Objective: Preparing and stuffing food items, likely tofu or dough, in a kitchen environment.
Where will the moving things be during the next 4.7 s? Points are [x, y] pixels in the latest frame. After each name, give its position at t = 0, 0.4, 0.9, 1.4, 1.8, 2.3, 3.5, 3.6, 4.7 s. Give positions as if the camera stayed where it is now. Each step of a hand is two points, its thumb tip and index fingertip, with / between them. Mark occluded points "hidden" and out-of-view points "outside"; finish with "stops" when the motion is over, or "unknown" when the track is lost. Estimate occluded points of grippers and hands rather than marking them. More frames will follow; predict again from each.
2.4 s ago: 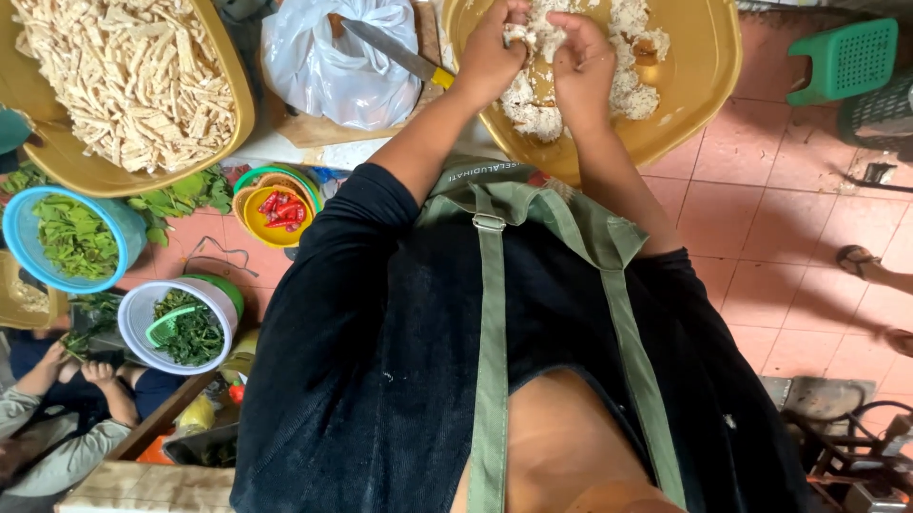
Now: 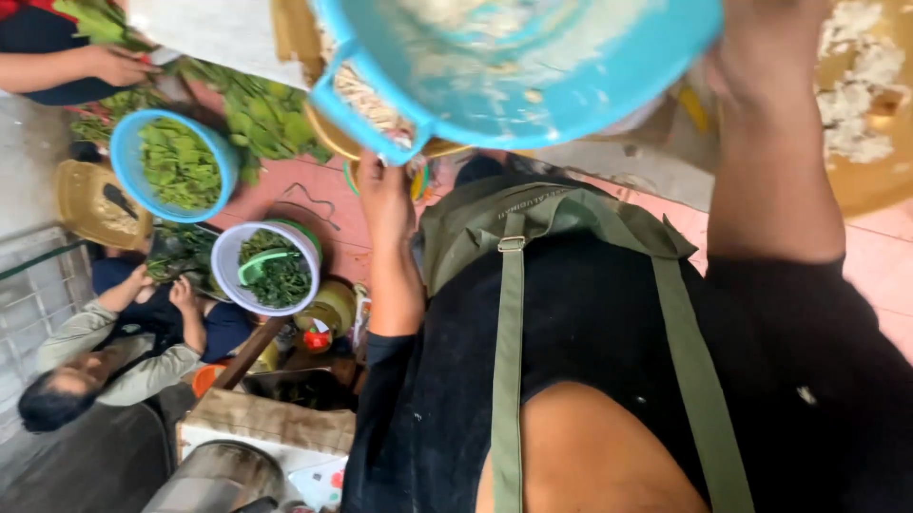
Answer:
blue plastic basin with batter: [516, 50] [660, 228] [618, 279] stops
metal spoon: hidden [635, 152] [586, 157] [578, 143] [570, 131] [578, 140] [666, 144] [663, 149] [619, 161]
crumbly white tofu piece: hidden [458, 136] [521, 124] hidden hidden hidden [567, 108] [576, 110] [576, 113]
left hand: [398, 148]/[399, 134] [453, 144]/[446, 115] [526, 121]/[524, 108] [522, 104]/[528, 106] [529, 102]/[532, 119] [536, 100]/[528, 114] [562, 95]/[572, 87] [568, 100]/[580, 89] [584, 125]/[590, 94]
right hand: outside [720, 140]/[732, 104] [631, 159]/[631, 153] unknown

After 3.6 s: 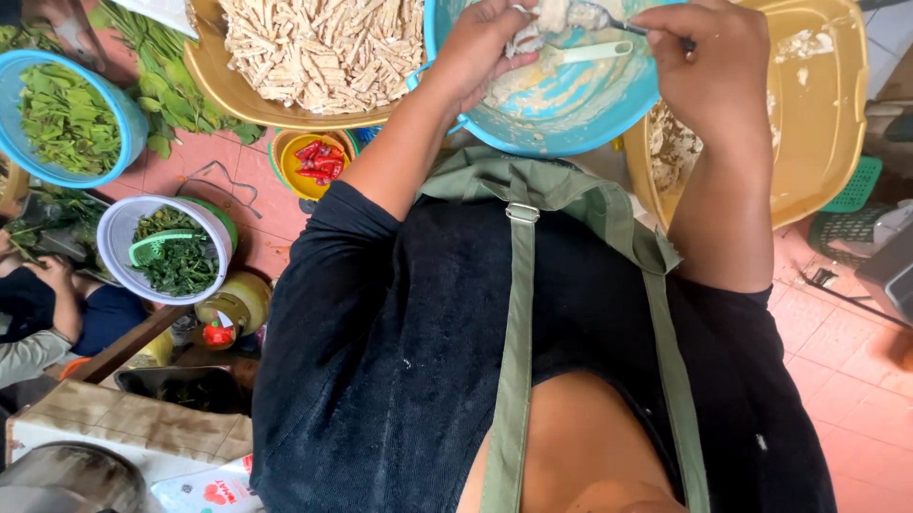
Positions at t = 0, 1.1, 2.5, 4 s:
metal spoon: [611, 23] [570, 34] [575, 40] [535, 93]
left hand: [525, 14]/[537, 8] [537, 38]/[545, 12] [540, 33]/[541, 4] [556, 44]/[551, 11]
right hand: [661, 35]/[643, 22] [637, 60]/[616, 39] [617, 96]/[595, 57] [567, 102]/[564, 75]

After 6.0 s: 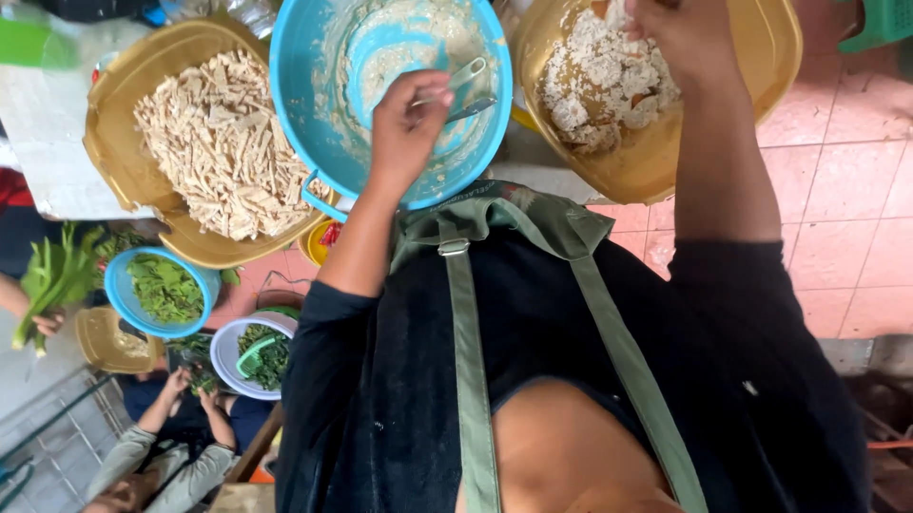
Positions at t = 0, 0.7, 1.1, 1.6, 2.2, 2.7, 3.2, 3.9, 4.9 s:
metal spoon: [468, 110] [468, 110] [468, 110] [468, 110] [468, 110] [468, 110] [463, 119] [456, 132] [395, 63]
crumbly white tofu piece: hidden [419, 82] [418, 88] [434, 87] [417, 92] [383, 84] hidden hidden [370, 76]
left hand: [454, 102]/[450, 77] [415, 91]/[413, 57] [422, 88]/[425, 57] [428, 81]/[432, 50] [422, 83]/[429, 56] [386, 77]/[393, 67] [374, 83]/[381, 91] [382, 90]/[388, 98] [357, 80]/[367, 66]

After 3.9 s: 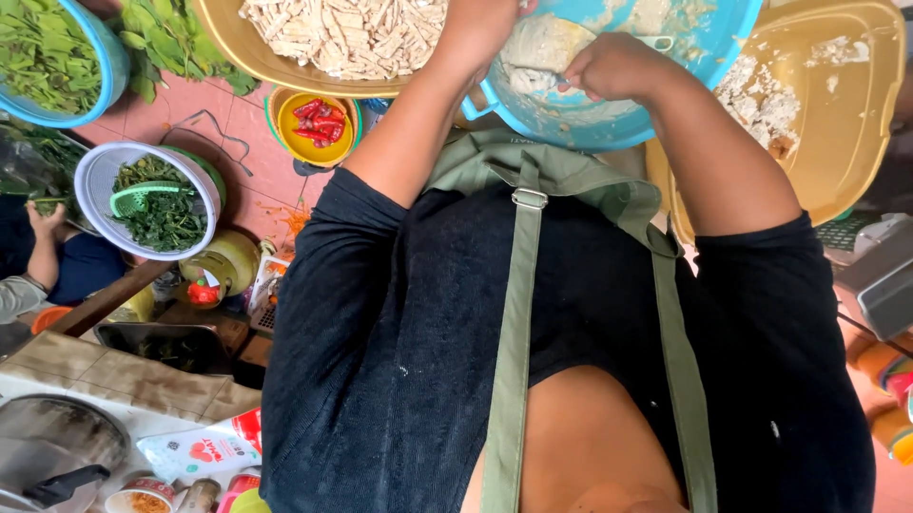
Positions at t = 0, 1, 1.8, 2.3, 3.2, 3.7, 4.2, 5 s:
metal spoon: [549, 81] outside outside outside outside outside outside [582, 54]
left hand: outside/[526, 4] outside outside outside outside outside [578, 10]/outside [566, 17]/outside
right hand: [575, 80]/[565, 82] [639, 15]/outside [649, 32]/outside [616, 45]/outside [659, 53]/[640, 7] [662, 27]/outside [668, 41]/outside [567, 59]/outside

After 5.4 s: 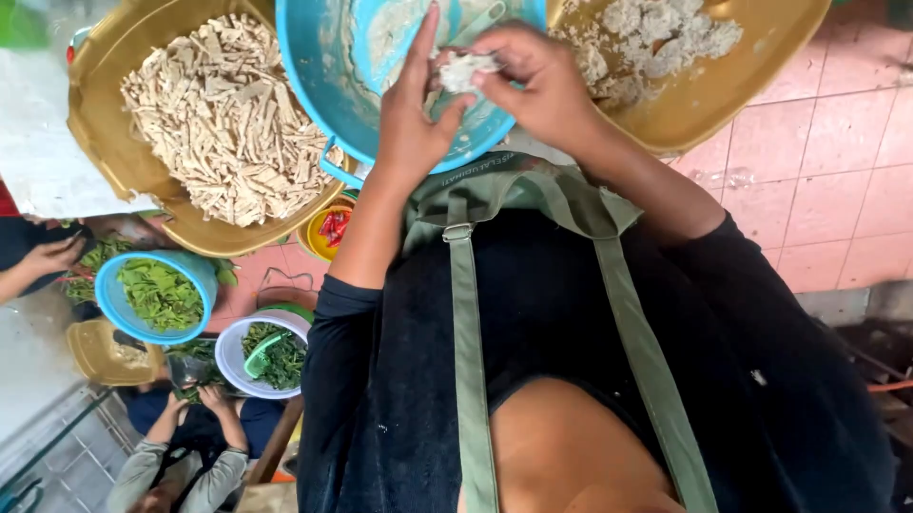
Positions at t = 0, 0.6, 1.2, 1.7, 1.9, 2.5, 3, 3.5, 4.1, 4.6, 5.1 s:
crumbly white tofu piece with brown skin: hidden hidden [555, 13] [457, 52] [422, 54] [419, 50] [420, 45] [418, 43] [423, 43] [421, 49] [420, 52]
left hand: [455, 97]/[421, 12] [441, 118]/[420, 68] [420, 113]/[404, 82] [447, 51]/[456, 21] [431, 67]/[416, 22] [416, 62]/[410, 26] [426, 73]/[406, 17] [418, 63]/[411, 10] [429, 47]/[427, 15] [417, 36]/[425, 21] [415, 38]/[429, 20]
right hand: [475, 80]/[473, 51] [620, 24]/[625, 22] [550, 37]/outside [593, 18]/[596, 22] [593, 59]/[584, 59] [564, 43]/[565, 39] [545, 61]/[534, 49] [549, 60]/[543, 48] [442, 28]/[438, 10] [442, 56]/[423, 46] [436, 52]/[407, 13]

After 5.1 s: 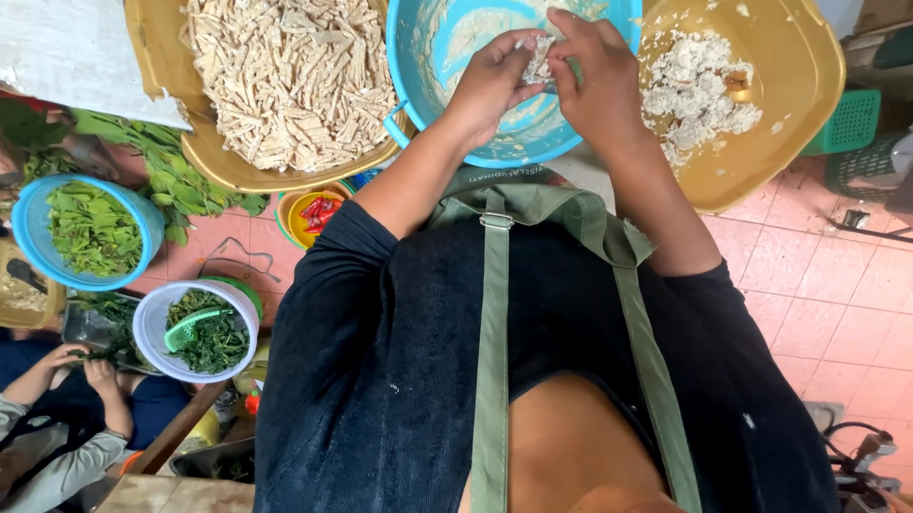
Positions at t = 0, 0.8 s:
left hand: [531, 47]/[545, 37] [528, 36]/[542, 12]
right hand: [557, 61]/[556, 17] [554, 77]/[550, 41]

